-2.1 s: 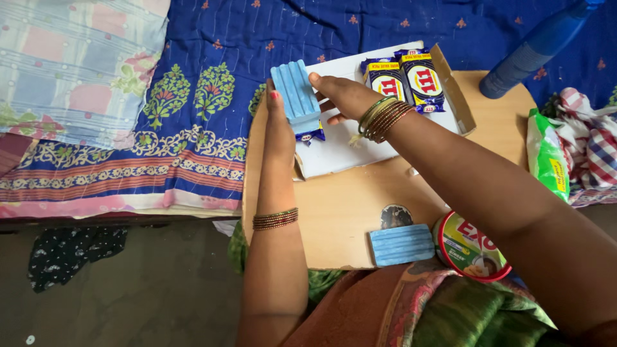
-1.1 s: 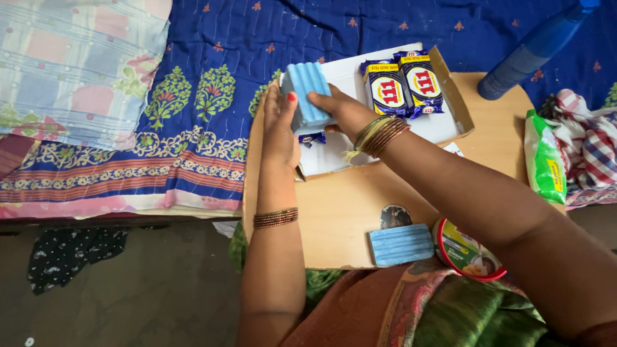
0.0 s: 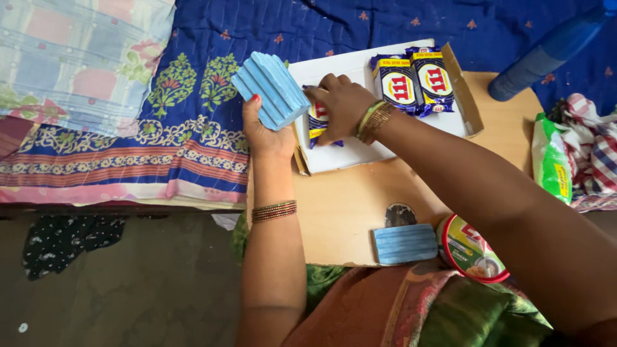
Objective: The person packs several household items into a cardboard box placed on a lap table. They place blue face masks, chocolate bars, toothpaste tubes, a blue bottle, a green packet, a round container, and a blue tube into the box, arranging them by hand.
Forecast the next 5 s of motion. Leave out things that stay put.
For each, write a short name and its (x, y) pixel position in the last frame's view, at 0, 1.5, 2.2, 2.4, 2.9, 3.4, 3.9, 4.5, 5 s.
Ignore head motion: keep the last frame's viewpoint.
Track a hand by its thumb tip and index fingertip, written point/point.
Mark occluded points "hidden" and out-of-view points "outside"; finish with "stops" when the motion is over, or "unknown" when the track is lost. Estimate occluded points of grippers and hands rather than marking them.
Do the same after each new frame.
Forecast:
blue ridged soap bar: (279, 86) (382, 130) (371, 87) (323, 76) (300, 94) (301, 95) stops
blue ridged soap bar: (265, 93) hidden (361, 131) (361, 131) (361, 131) (361, 131) (361, 131) (364, 127) (357, 123)
blue and yellow 111 packet: (319, 118) (434, 129) (419, 133) stops
left hand: (254, 98)/(261, 72) (374, 127)/(368, 103) (332, 89)/(333, 83) (276, 82)/(281, 72) (272, 80)/(270, 71) (278, 81)/(267, 71) (278, 82)/(265, 70) (280, 84)/(270, 71) (282, 86)/(273, 74)
right hand: (321, 147)/(307, 90) (427, 138)/(440, 90) (369, 133)/(359, 53) (333, 116)/(309, 37) (319, 128)/(280, 58) (318, 131)/(281, 61) (356, 126)/(342, 68) (364, 163)/(355, 95) (360, 159)/(350, 86)

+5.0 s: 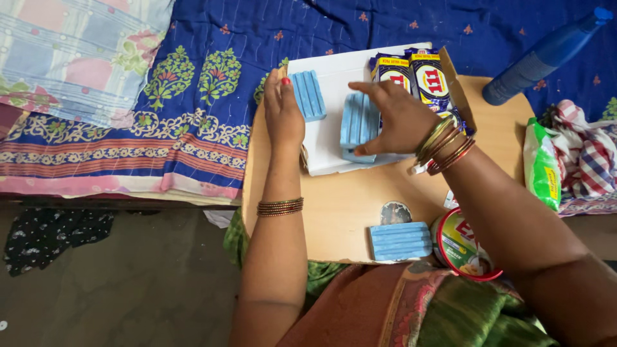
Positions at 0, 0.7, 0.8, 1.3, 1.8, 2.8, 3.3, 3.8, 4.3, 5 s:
blue ridged soap bar: (360, 121) (310, 89) (310, 87) (307, 89) (308, 88) (308, 88) (308, 88) hidden hidden hidden
blue ridged soap bar: hidden (362, 132) (362, 132) (362, 132) (362, 132) (362, 134) (359, 110) (308, 81) stops
left hand: (285, 82)/(275, 70) (276, 79)/(269, 70) (278, 78)/(271, 68) (280, 78)/(284, 65) (284, 78)/(286, 65) (319, 120)/(300, 79) (315, 118)/(301, 76) (278, 79)/(271, 62) (278, 75)/(261, 61) (291, 80)/(284, 64)
right hand: (360, 157)/(353, 85) (326, 120)/(296, 49) (323, 120)/(295, 48) (322, 124)/(293, 51) (364, 143)/(356, 86) (366, 164)/(355, 108) (364, 143)/(350, 80) (325, 108)/(291, 44) (322, 111)/(292, 48) (359, 153)/(355, 101)

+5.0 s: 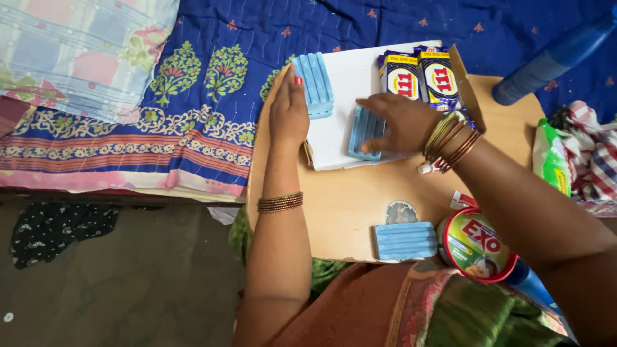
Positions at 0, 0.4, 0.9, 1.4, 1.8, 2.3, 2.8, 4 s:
blue ridged soap bar: (366, 133) (365, 133) (352, 92) (309, 73) (307, 76) (314, 73) stops
blue ridged soap bar: (406, 241) (406, 241) (406, 241) (406, 241) (406, 241) (406, 241) (406, 241) (392, 209)
left hand: (298, 80)/(291, 63) (306, 90)/(290, 63) (292, 77)/(288, 62) (285, 76)/(286, 61) (289, 76)/(287, 60) stops
right hand: (365, 152)/(361, 100) (360, 161)/(350, 102) (354, 129)/(336, 45) (322, 104)/(279, 30) (320, 107)/(277, 34) (334, 107)/(319, 29) (434, 244)/(381, 235) (424, 224)/(359, 195)

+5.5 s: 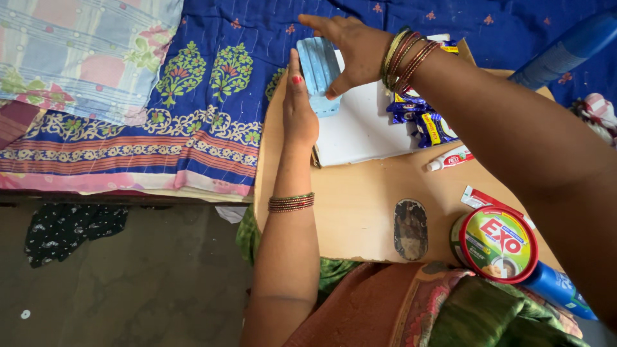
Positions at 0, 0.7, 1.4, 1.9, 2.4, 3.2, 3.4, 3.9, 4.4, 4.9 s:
blue and yellow 111 packet: (418, 78) (418, 78) (418, 78) (418, 78) (418, 78) (418, 78) (418, 78) (418, 78) (407, 74) (381, 66)
left hand: (295, 77)/(293, 51) (302, 79)/(293, 52) (284, 53)/(298, 45) (305, 61)/(295, 46) (296, 54)/(298, 43) (297, 54)/(323, 53) (297, 53)/(321, 51) (291, 56)/(282, 38) (275, 72)/(269, 55) (281, 73)/(277, 60)
right hand: (334, 98)/(302, 15) (332, 98)/(312, 34) (354, 55)/(326, 57) (343, 55)/(315, 59) (343, 50)/(317, 50) (340, 54)/(314, 55) (341, 52)/(315, 52) (372, 68)/(379, 25) (400, 112)/(389, 46) (376, 108)/(353, 34)

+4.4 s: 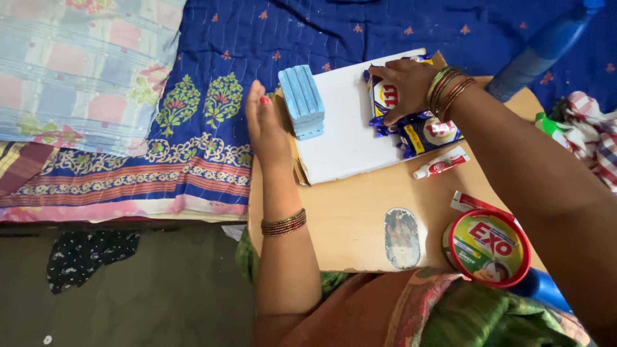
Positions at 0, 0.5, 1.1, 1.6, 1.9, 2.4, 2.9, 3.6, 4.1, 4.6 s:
blue and yellow 111 packet: (386, 94) (352, 94) (329, 107) (328, 115) (328, 115) (328, 115) (328, 115) hidden hidden hidden
blue and yellow 111 packet: hidden (386, 117) (386, 117) (386, 117) (390, 106) (383, 105) (341, 98) (330, 102) stops
left hand: (263, 101)/(257, 85) (270, 100)/(267, 88) (274, 98)/(276, 87) (274, 101)/(278, 91) (273, 99)/(276, 90) (273, 99)/(276, 89) (272, 99)/(277, 88) (274, 98)/(279, 87) (281, 97)/(279, 87) (279, 97)/(280, 87)
right hand: (388, 128)/(372, 66) (362, 126)/(335, 60) (342, 132)/(314, 71) (372, 103)/(358, 44) (397, 131)/(378, 71) (389, 134)/(363, 75) (355, 125)/(324, 59) (340, 127)/(309, 61) (377, 76)/(373, 22) (440, 121)/(401, 70)

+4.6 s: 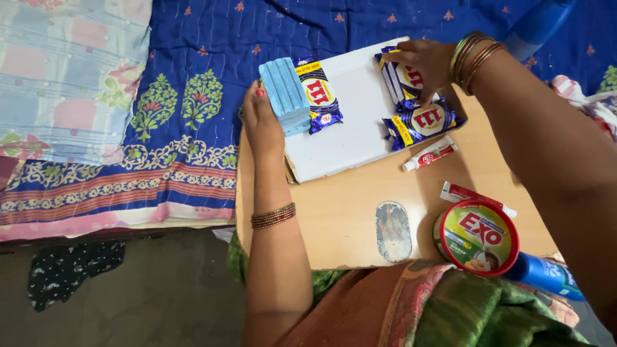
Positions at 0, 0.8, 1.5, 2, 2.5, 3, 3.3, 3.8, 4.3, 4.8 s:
blue and yellow 111 packet: (405, 75) (327, 81) (309, 83) (317, 81) (317, 81) (317, 81) (317, 81) hidden hidden hidden
blue and yellow 111 packet: hidden hidden hidden (407, 91) (401, 75) (401, 77) (377, 67) (319, 78) stops
left hand: (259, 92)/(260, 81) (260, 90)/(263, 79) (261, 89)/(263, 76) (259, 92)/(260, 80) (268, 91)/(258, 78) (314, 93)/(294, 69) (332, 101)/(315, 75) (310, 104)/(295, 76) (311, 104)/(295, 75) (315, 100)/(300, 72)
right hand: (423, 109)/(382, 58) (347, 110)/(303, 41) (331, 110)/(282, 44) (345, 92)/(319, 32) (406, 97)/(384, 53) (410, 104)/(384, 47) (385, 101)/(358, 27) (335, 109)/(296, 44) (327, 110)/(295, 44) (363, 90)/(342, 40)

